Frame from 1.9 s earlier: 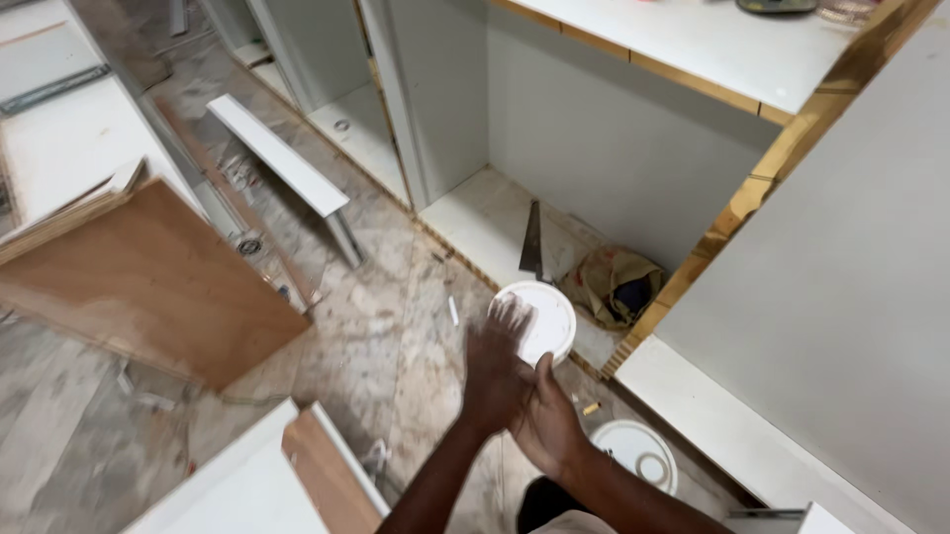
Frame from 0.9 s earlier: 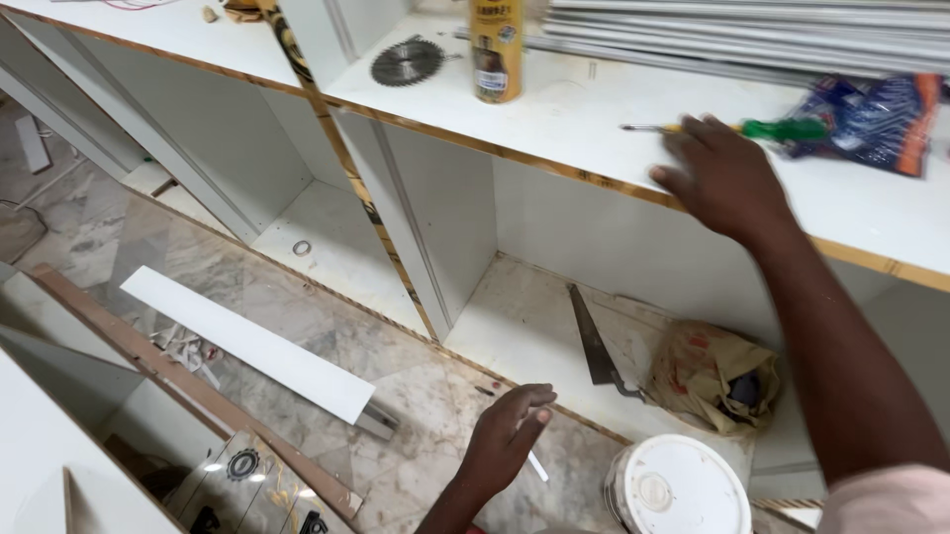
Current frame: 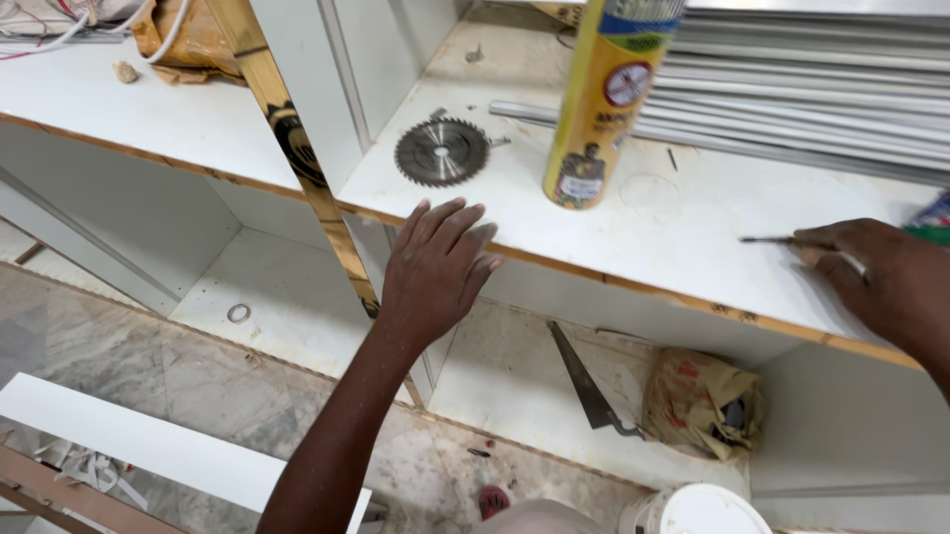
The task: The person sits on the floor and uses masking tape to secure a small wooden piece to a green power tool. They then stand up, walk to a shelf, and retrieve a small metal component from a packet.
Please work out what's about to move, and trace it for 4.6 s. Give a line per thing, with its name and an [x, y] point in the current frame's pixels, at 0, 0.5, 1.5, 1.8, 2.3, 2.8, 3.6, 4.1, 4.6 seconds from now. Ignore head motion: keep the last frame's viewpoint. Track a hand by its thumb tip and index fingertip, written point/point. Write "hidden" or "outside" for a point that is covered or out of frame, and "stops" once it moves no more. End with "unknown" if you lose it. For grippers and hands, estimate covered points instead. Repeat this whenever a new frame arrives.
left hand: [496, 257]/[488, 229] [469, 153]/[471, 131] [531, 188]/[547, 191] [530, 193]/[539, 202] [531, 196]/[538, 207] [530, 213]/[535, 207] [479, 185]/[502, 164] [491, 181]/[506, 153] [456, 223]/[452, 189]
right hand: [797, 254]/[800, 236] [674, 166]/[688, 165] [572, 203]/[572, 193] [562, 204]/[560, 196] [555, 199]/[553, 192] [550, 211]/[556, 203] [559, 211]/[562, 203] [576, 213]/[590, 202] unknown

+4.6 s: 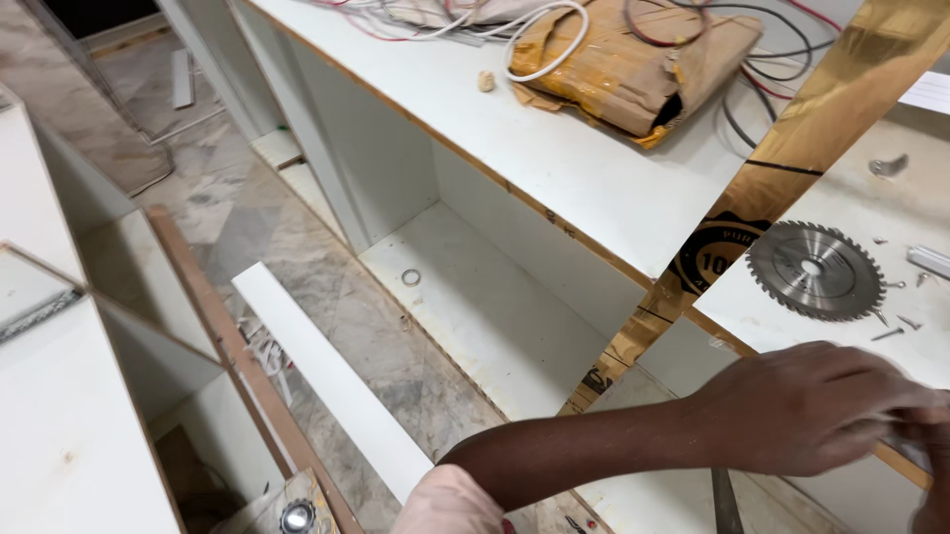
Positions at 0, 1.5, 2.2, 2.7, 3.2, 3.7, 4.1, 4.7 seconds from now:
left hand: [884, 437]/[907, 397] outside outside outside outside outside outside outside

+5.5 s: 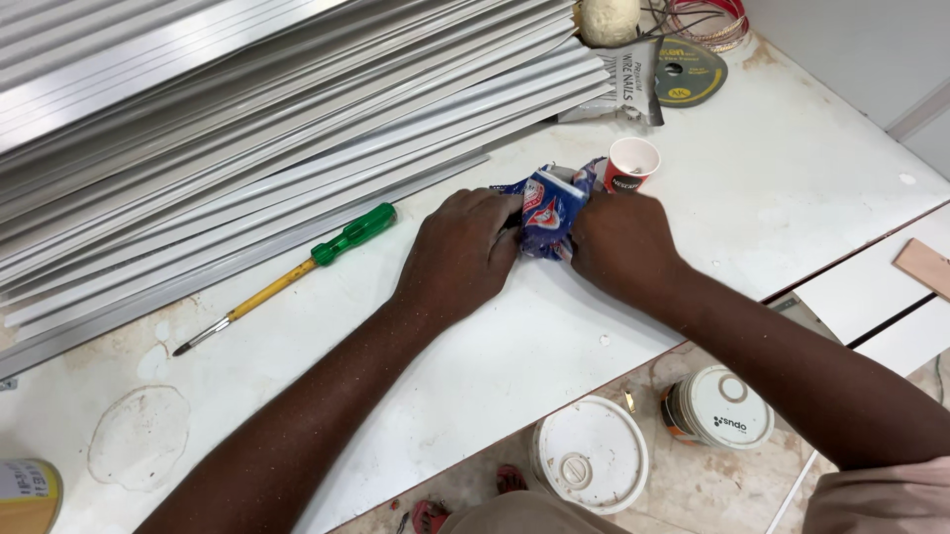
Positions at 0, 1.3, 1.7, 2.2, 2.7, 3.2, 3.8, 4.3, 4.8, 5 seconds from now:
blue plastic packet: [552, 208] [582, 202] [591, 191] [553, 168] stops
bunch of thin metal nails: hidden hidden [659, 187] [606, 207] [570, 219] [561, 222] stops
left hand: [511, 237]/[515, 205] [516, 216]/[518, 207] [560, 253]/[555, 243] [556, 224]/[564, 201] [561, 226]/[551, 204] stops
right hand: [572, 247]/[588, 244] [637, 193]/[635, 196] [670, 184]/[667, 183] [620, 212]/[617, 213] [585, 220]/[582, 221] [575, 214]/[566, 201] [575, 214]/[566, 207] [573, 213]/[562, 205] [575, 215]/[565, 210] [576, 215]/[567, 211]

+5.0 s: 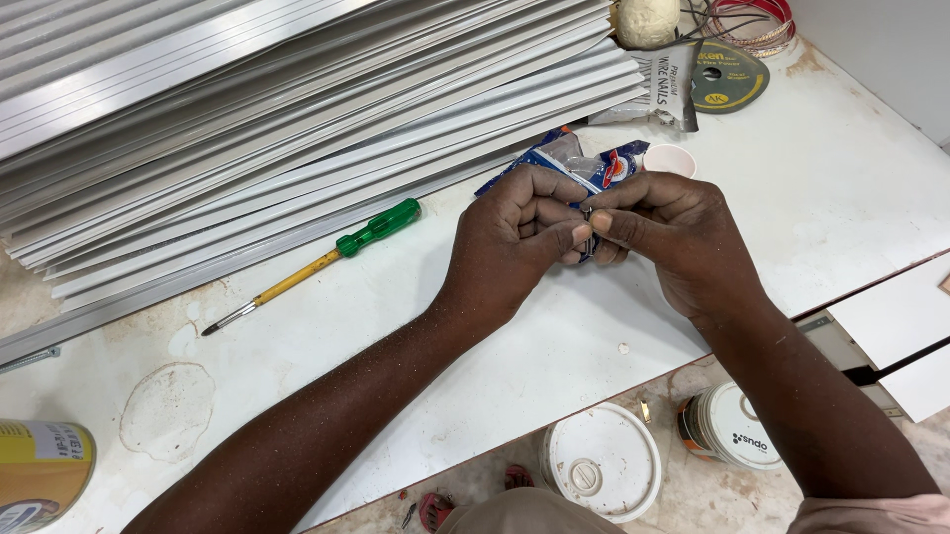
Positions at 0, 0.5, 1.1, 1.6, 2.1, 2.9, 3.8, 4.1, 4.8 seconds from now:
blue plastic packet: [579, 169] [585, 188] [538, 212] [524, 210] [518, 208] [529, 234] [537, 204] [540, 196] [540, 196]
bunch of thin metal nails: [588, 217] hidden hidden hidden hidden hidden [591, 198] [565, 230] [525, 248]
left hand: [584, 227]/[576, 199] [583, 238]/[557, 183] [508, 250]/[492, 245] [518, 257]/[501, 256] [518, 266]/[503, 260] unknown
right hand: [604, 217]/[595, 213] [674, 165]/[673, 161] [573, 249]/[572, 218] [546, 268]/[542, 257] [550, 260]/[551, 248] [555, 222]/[555, 213] [600, 191]/[595, 207] [582, 227]/[580, 244] [546, 249]/[541, 258]

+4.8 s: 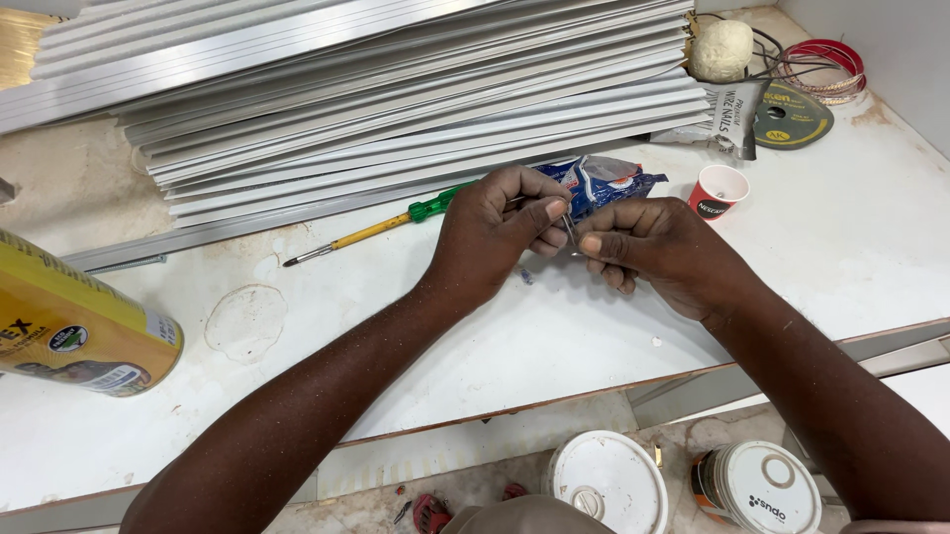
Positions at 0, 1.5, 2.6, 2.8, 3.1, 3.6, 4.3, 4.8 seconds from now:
bunch of thin metal nails: [572, 234] [588, 247] [561, 228] [565, 229] [559, 221] [571, 215] stops
left hand: [557, 205]/[562, 199] [576, 239]/[583, 239] [562, 226]/[569, 227] [563, 231]/[569, 232] [564, 226]/[568, 224] [576, 231]/[579, 203] [565, 222]/[573, 200] [568, 219]/[576, 191]
right hand: [591, 239]/[584, 248] [598, 235]/[583, 238] [585, 242]/[570, 229] [576, 246]/[572, 231] [585, 242]/[585, 234] [601, 226]/[599, 225] [606, 215]/[592, 231] [605, 216]/[597, 233]

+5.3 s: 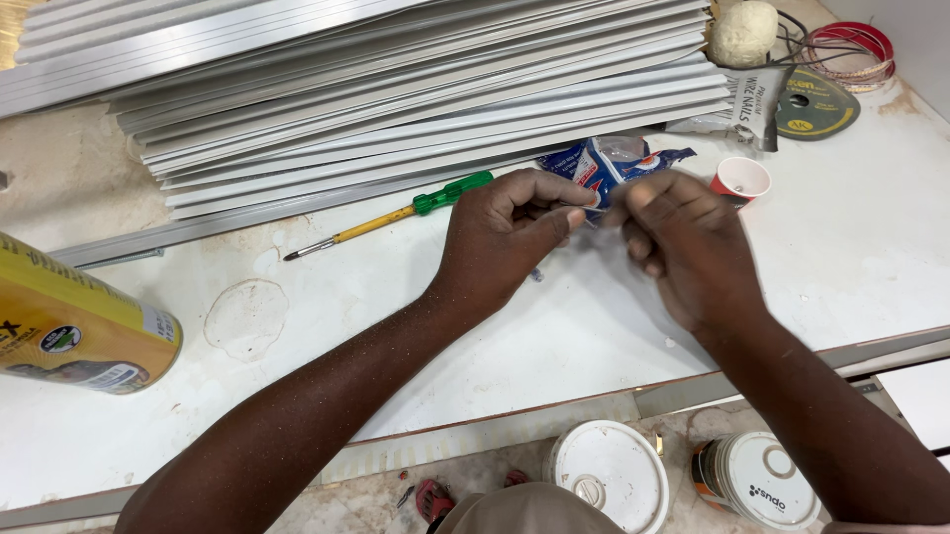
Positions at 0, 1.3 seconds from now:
bunch of thin metal nails: [585, 209] [547, 218]
right hand: [648, 197]/[636, 203] [679, 199]/[693, 186]

